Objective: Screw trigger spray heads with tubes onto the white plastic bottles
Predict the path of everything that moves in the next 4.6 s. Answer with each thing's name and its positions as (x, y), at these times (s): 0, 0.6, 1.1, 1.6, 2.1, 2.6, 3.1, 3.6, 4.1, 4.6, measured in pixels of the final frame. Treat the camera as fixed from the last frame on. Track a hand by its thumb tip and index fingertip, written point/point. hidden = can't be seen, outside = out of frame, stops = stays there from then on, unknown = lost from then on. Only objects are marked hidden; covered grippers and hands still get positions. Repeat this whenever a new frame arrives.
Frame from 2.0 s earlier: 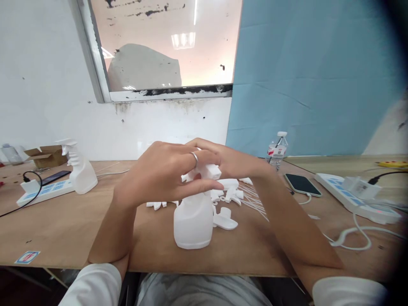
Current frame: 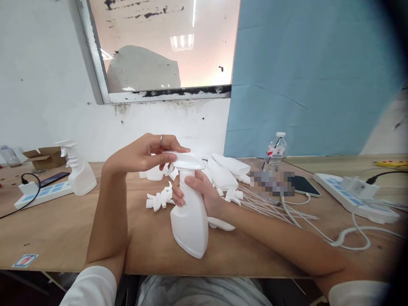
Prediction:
white spray bottle with trigger head: (189, 209) (189, 209) (188, 211) (189, 211) (189, 212) (189, 214) (190, 214) (189, 213) (191, 211) (116, 138)
left hand: (178, 159)/(186, 157) (179, 160)/(187, 158) (179, 162)/(185, 159) (179, 161)/(184, 161) (180, 161)/(185, 160) (179, 163)/(184, 160) (181, 163)/(184, 161) (182, 163)/(191, 156) (175, 212)/(180, 190) (121, 159)/(108, 149)
right hand: (189, 176)/(179, 177) (191, 176)/(181, 185) (189, 177)/(183, 187) (190, 176)/(182, 188) (187, 181)/(181, 188) (192, 180)/(180, 187) (192, 176)/(184, 195) (187, 173)/(176, 190) (194, 168)/(175, 177) (200, 162)/(198, 144)

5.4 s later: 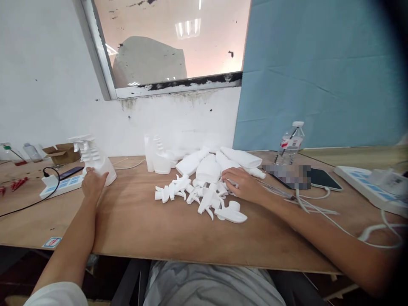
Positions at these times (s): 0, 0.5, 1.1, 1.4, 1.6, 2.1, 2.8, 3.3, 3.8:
white trigger spray head: (163, 194) (163, 194) (163, 194) (163, 194) (161, 190) (157, 181) (205, 218) stops
left hand: (109, 172)/(95, 170) (108, 170)/(90, 164) (159, 181)/(156, 184) (162, 195)/(158, 188) unknown
right hand: (226, 180)/(222, 182) (227, 179)/(224, 181) (230, 191)/(235, 194) (229, 193)/(235, 194) (230, 193)/(232, 195) (232, 192)/(234, 196) (218, 205)/(210, 205) (215, 222)/(205, 219) (213, 225)/(206, 220)

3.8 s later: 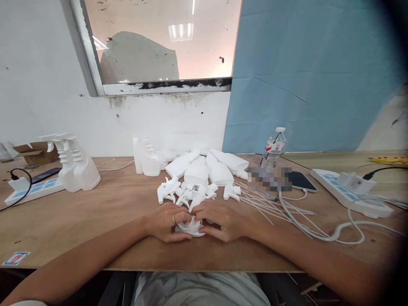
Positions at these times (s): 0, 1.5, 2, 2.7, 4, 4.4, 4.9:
thin white dip tube: hidden hidden (253, 196) (241, 181) (222, 175) (226, 180) (229, 176)
left hand: (191, 239)/(190, 224) (191, 235)/(191, 222) (191, 236)/(191, 223) (191, 237)/(190, 224) (191, 239)/(199, 216) stops
right hand: (201, 230)/(195, 225) (216, 192)/(209, 186) (245, 200)/(249, 200) (238, 185)/(238, 187) (203, 199)/(199, 206) (197, 213)/(196, 215) (198, 210)/(201, 217)

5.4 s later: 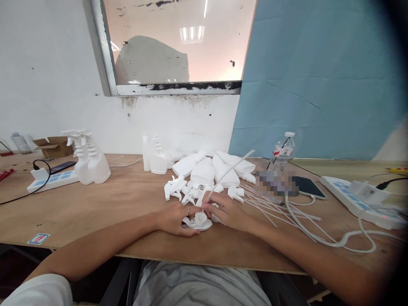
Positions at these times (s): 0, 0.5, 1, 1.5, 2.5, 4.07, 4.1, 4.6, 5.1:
white trigger spray head: (200, 222) (199, 224) (198, 222) (198, 219) (267, 93) (341, 69) (341, 69) (240, 127) (269, 89)
thin white dip tube: (228, 173) (227, 191) (223, 181) (210, 180) (241, 130) (261, 128) (261, 128) hidden hidden
white plastic bottle: (187, 164) (187, 164) (187, 164) (187, 164) (188, 166) (175, 162) (175, 162) (180, 161) (205, 168)
left hand: (197, 235)/(204, 213) (199, 238)/(206, 220) (199, 236)/(206, 216) (196, 230)/(202, 212) (205, 154)/(198, 149) (164, 163)/(170, 156) (164, 163)/(170, 155) (166, 162)/(180, 155) (203, 166)/(205, 179)
right hand: (203, 205)/(206, 212) (202, 213)/(204, 219) (199, 209)/(204, 215) (206, 204)/(201, 201) (254, 101)/(251, 103) (350, 77)/(333, 82) (350, 77)/(331, 83) (233, 147)/(226, 138) (266, 119)/(234, 126)

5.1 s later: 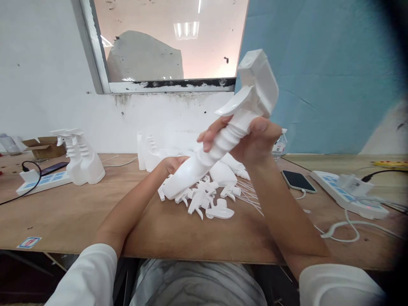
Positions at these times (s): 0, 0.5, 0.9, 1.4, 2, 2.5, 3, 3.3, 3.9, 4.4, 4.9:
white trigger spray head: (254, 85) (221, 97) (180, 134) (174, 151) (172, 153) (170, 155) (171, 154) (168, 152) stops
white plastic bottle: (198, 166) (205, 175) (183, 194) (176, 201) (174, 202) stops
left hand: (196, 163)/(199, 177) (198, 137)/(202, 133) (179, 120)/(181, 120) (183, 146)/(174, 142) (181, 149)/(176, 150) (181, 150)/(173, 148) (183, 142)/(174, 147) (174, 124)/(177, 148) (175, 124)/(179, 156) (177, 125)/(184, 163) (178, 125)/(185, 161)
right hand: (251, 115)/(222, 122) (220, 110)/(212, 122) (172, 144)/(174, 149) (163, 160)/(167, 164) (172, 167)/(167, 171) (173, 163)/(168, 171) (173, 162)/(165, 164) (172, 162)/(166, 160) (171, 166)/(164, 165) (171, 166)/(165, 166) (169, 167)/(163, 161)

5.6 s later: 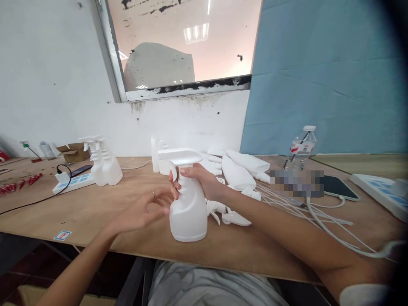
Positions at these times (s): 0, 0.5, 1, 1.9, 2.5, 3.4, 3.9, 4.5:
white trigger spray head: (183, 160) (120, 146) (113, 140) stops
white plastic bottle: (188, 209) (132, 177) (125, 167) stops
white trigger spray head: hidden (182, 189) (182, 189) (189, 188) (190, 178) (209, 229) stops
left hand: (172, 210)/(178, 199) (131, 184)/(123, 176) (126, 172)/(116, 169) (193, 193)/(193, 183) (188, 182)/(189, 170) (215, 244)/(222, 230) (212, 243)/(214, 215) (212, 239)/(210, 229)
right hand: (180, 171)/(172, 180) (215, 180)/(209, 167) (233, 180)/(228, 181) (239, 195)/(236, 201) (230, 202)/(229, 205) (227, 213)/(218, 211) (219, 231)/(212, 221) (221, 244)/(212, 228)

